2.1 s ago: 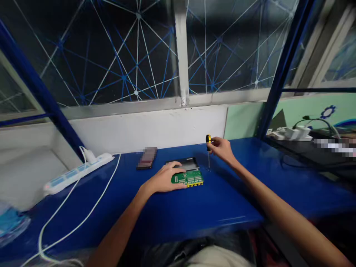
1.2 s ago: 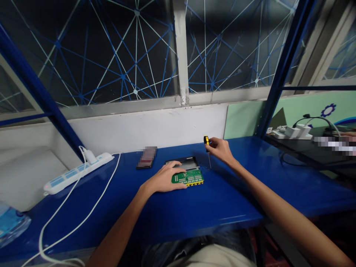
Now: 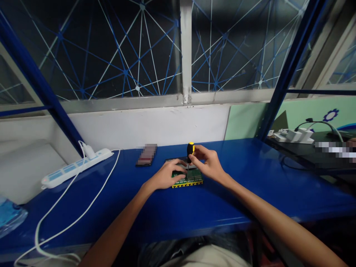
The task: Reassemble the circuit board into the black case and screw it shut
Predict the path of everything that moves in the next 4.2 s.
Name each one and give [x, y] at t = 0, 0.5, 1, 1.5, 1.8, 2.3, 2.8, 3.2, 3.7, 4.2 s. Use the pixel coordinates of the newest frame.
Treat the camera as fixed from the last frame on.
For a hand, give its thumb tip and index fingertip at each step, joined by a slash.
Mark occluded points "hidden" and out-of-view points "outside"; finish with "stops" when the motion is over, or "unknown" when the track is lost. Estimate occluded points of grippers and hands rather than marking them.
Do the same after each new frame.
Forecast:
right hand: [191, 157]/[189, 151] [190, 160]/[188, 154] [190, 160]/[188, 154] [191, 159]/[189, 154] [191, 159]/[189, 154] [191, 160]/[189, 154] [188, 162]/[187, 152] [186, 163]/[186, 144] stops

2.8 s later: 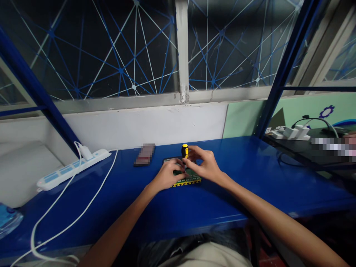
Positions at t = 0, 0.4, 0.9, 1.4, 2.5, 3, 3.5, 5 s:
right hand: [185, 161]/[184, 151] [184, 162]/[183, 144] stops

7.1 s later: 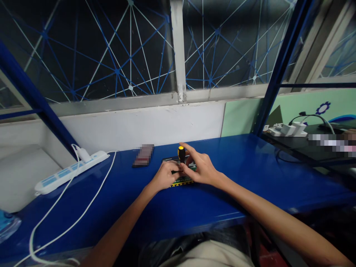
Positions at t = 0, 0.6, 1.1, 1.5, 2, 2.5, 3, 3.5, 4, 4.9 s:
black and yellow screwdriver: [182, 157] [185, 153] [205, 139] [204, 142] [203, 144] [201, 142] [197, 143] stops
left hand: [188, 172]/[185, 178] [188, 175]/[189, 174] [188, 185]/[189, 172] [189, 185]/[189, 171] [189, 185]/[189, 172] [189, 180]/[190, 172] [190, 184]/[190, 173] stops
right hand: [184, 165]/[181, 144] [187, 162]/[185, 140] [205, 143]/[204, 127] [205, 146]/[203, 131] [204, 148]/[201, 134] [202, 146]/[201, 131] [196, 148]/[197, 132] stops

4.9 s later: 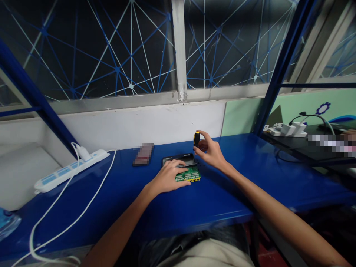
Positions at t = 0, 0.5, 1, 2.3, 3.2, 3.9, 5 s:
left hand: [190, 184]/[190, 172] [190, 184]/[190, 171] [190, 184]/[189, 171] [192, 159]/[196, 161] [191, 161]/[194, 161] stops

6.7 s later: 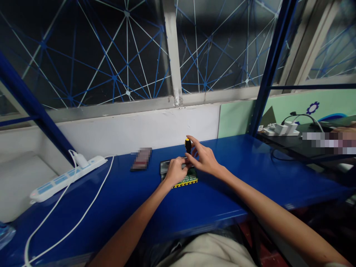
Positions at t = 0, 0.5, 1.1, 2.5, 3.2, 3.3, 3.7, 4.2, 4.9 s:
black and yellow screwdriver: [188, 151] [189, 151] [189, 151] [188, 151] [188, 150] [188, 150] [190, 149] [192, 147] [199, 144]
right hand: [189, 155]/[187, 137] [189, 155]/[187, 137] [189, 155]/[187, 137] [189, 154]/[186, 138] [189, 154]/[187, 137] [189, 154]/[187, 137] [190, 153]/[189, 136] [193, 150]/[192, 133] [199, 147]/[197, 133]

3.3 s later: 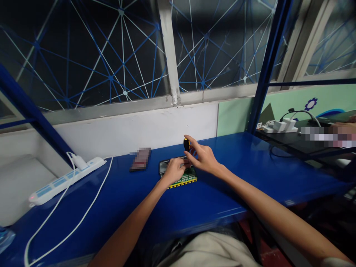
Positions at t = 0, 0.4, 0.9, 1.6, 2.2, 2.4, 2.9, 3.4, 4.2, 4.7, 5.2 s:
black and yellow screwdriver: [186, 149] [188, 148] [191, 146] [197, 143] [197, 141] [196, 141] [170, 145] [167, 150] stops
left hand: [188, 165]/[194, 164] [188, 164]/[193, 164] [188, 164]/[192, 162] [190, 166]/[192, 167] [191, 168]/[193, 167] [191, 167]/[192, 164] [172, 164]/[172, 163] [170, 166]/[170, 168] stops
right hand: [188, 153]/[185, 137] [188, 152]/[187, 136] [191, 149]/[190, 132] [197, 146]/[196, 132] [197, 143]/[197, 128] [195, 144]/[196, 128] [169, 149]/[169, 132] [166, 154]/[165, 137] stops

